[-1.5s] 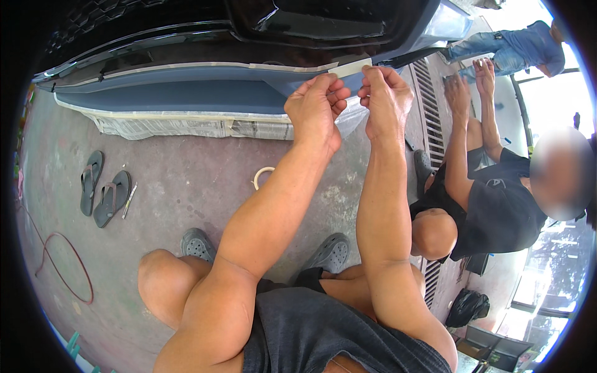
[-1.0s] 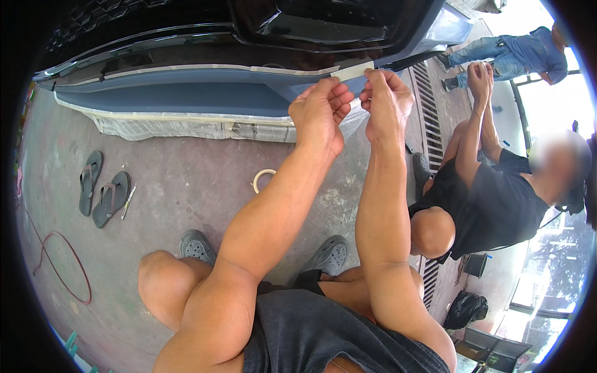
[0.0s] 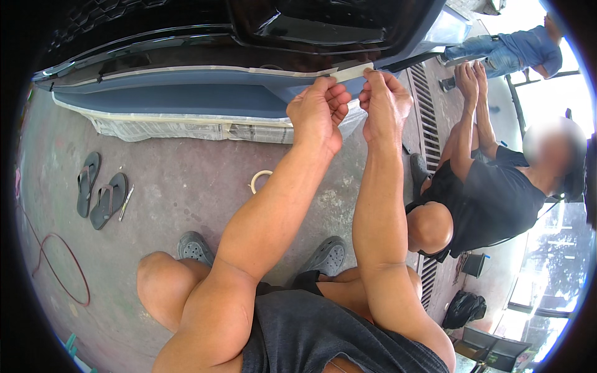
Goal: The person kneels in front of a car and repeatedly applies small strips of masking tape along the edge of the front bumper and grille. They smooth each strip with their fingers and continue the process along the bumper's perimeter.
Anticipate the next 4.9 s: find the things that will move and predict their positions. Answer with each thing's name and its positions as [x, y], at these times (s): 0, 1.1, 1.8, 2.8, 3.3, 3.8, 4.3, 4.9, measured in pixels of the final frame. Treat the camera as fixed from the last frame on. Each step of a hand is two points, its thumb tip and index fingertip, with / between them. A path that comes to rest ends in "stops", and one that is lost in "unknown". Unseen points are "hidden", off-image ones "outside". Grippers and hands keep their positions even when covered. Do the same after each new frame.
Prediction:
long masking tape strip: [352, 72] [354, 72] [356, 71] [355, 75] [355, 71] [355, 70] [350, 67] [341, 59]
left hand: [330, 77]/[332, 81] [333, 77]/[333, 82] [334, 76]/[333, 81] [334, 80]/[333, 86] [334, 75]/[332, 81] [333, 74]/[331, 80] [321, 74]/[327, 76] [322, 73]/[319, 68]
right hand: [369, 71]/[365, 76] [372, 68]/[369, 76] [372, 68]/[370, 75] [374, 70]/[370, 78] [374, 66]/[370, 73] [374, 62]/[370, 72] [385, 61]/[369, 67] [376, 78]/[363, 74]

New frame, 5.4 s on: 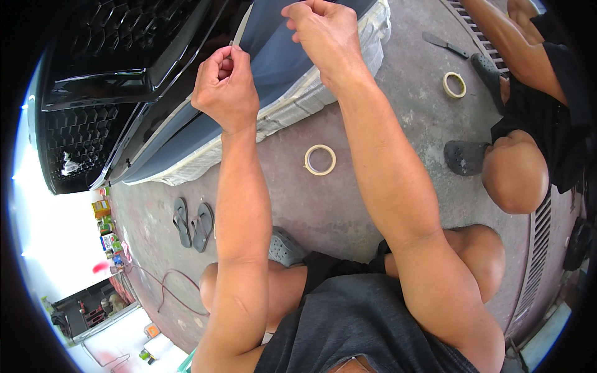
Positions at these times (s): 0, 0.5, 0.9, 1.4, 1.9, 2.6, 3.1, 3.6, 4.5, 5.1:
left hand: [236, 50]/[232, 50] [236, 48]/[231, 48] [239, 49]/[233, 50] [235, 51]/[231, 52] [241, 44]/[226, 54] [238, 34]/[217, 14] [238, 29]/outside [244, 14]/outside [231, 49]/[214, 7] [231, 51]/[214, 7]
right hand: [295, 13]/[288, 20] [273, 23]/[264, 17] [265, 27]/[256, 18] [269, 20]/[261, 6] [298, 2]/outside outside outside outside outside unknown

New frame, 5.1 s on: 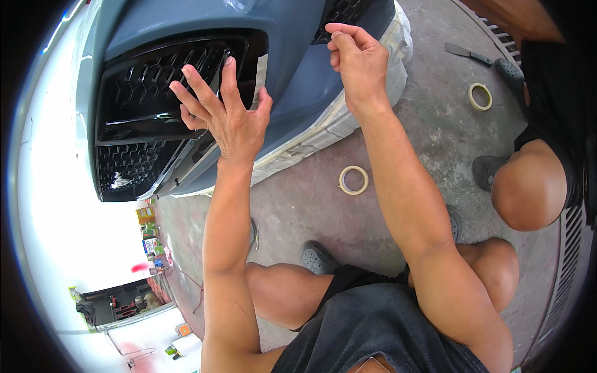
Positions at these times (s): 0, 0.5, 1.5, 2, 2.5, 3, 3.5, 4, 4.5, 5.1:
masking tape roll: [354, 180] [354, 180] [354, 180] [354, 180] [354, 180] [354, 180] [354, 180] [354, 180] [352, 182] [323, 187]
left hand: [260, 92]/[236, 59] [261, 79]/[233, 43] [284, 105]/[264, 74] [271, 154]/[247, 149] [270, 183]/[247, 179] [277, 190]/[267, 180] [273, 196]/[270, 195] [289, 205]/[293, 199] [291, 203]/[295, 189] [284, 193]/[292, 183]

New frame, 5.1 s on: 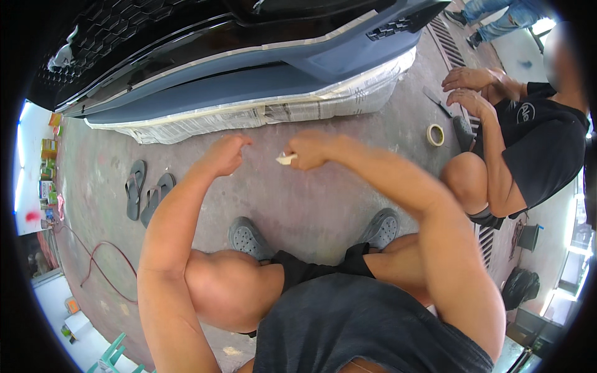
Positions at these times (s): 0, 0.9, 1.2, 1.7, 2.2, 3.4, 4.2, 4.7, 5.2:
masking tape roll: [286, 159] [311, 123] [309, 117] [308, 114] [301, 113] [285, 149] [300, 193] stops
short masking tape piece: hidden hidden hidden hidden hidden [257, 118] [264, 109] [281, 73] [317, 37]
left hand: [239, 153]/[249, 144] [291, 116]/[290, 103] [295, 116]/[290, 112] [281, 112]/[278, 116] [282, 107]/[276, 109] [256, 119]/[249, 121] [258, 107]/[258, 105] [270, 66]/[270, 68] [312, 40]/[308, 37]
right hand: [296, 164]/[294, 158] [316, 138]/[311, 130] [313, 136]/[306, 119] [310, 125]/[302, 81] [310, 124]/[299, 84] [268, 124]/[269, 125] [270, 162]/[274, 160] [289, 90]/[302, 76] [320, 67]/[336, 53]

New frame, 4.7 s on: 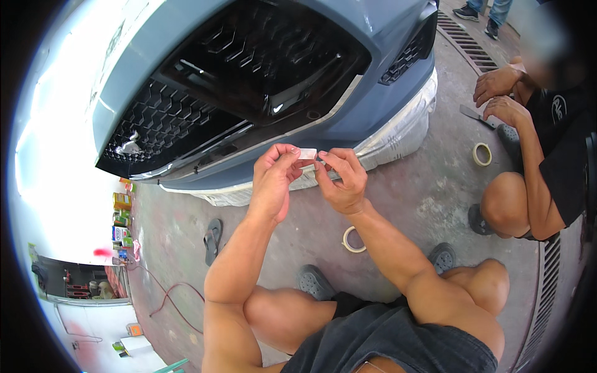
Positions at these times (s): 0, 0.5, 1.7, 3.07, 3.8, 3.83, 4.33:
short masking tape piece: [307, 154] [320, 122] [338, 113] [359, 101] [380, 96] [382, 96] [380, 83]
left hand: [296, 151]/[297, 151] [316, 128]/[314, 124] [333, 124]/[328, 120] [343, 119]/[344, 110] [371, 105]/[375, 103] [372, 105]/[376, 104] [370, 95]/[373, 88]
right hand: [318, 164]/[322, 154] [335, 142]/[340, 129] [347, 114]/[339, 118] [367, 105]/[364, 103] [386, 98]/[384, 100] [388, 97]/[385, 99] [387, 84]/[387, 87]

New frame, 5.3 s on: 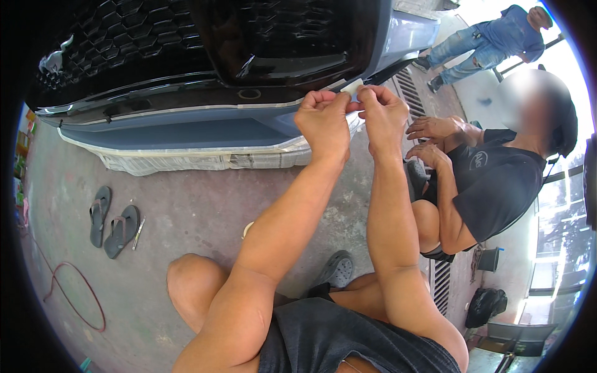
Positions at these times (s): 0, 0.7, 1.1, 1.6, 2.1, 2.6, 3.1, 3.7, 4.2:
left hand: [349, 93]/[334, 93] [346, 94]/[323, 101] [350, 89]/[326, 99] [353, 90]/[330, 100] [350, 91]/[326, 102] [350, 90]/[327, 103] [349, 91]/[328, 102] [345, 89]/[332, 100] [345, 89]/[341, 95]

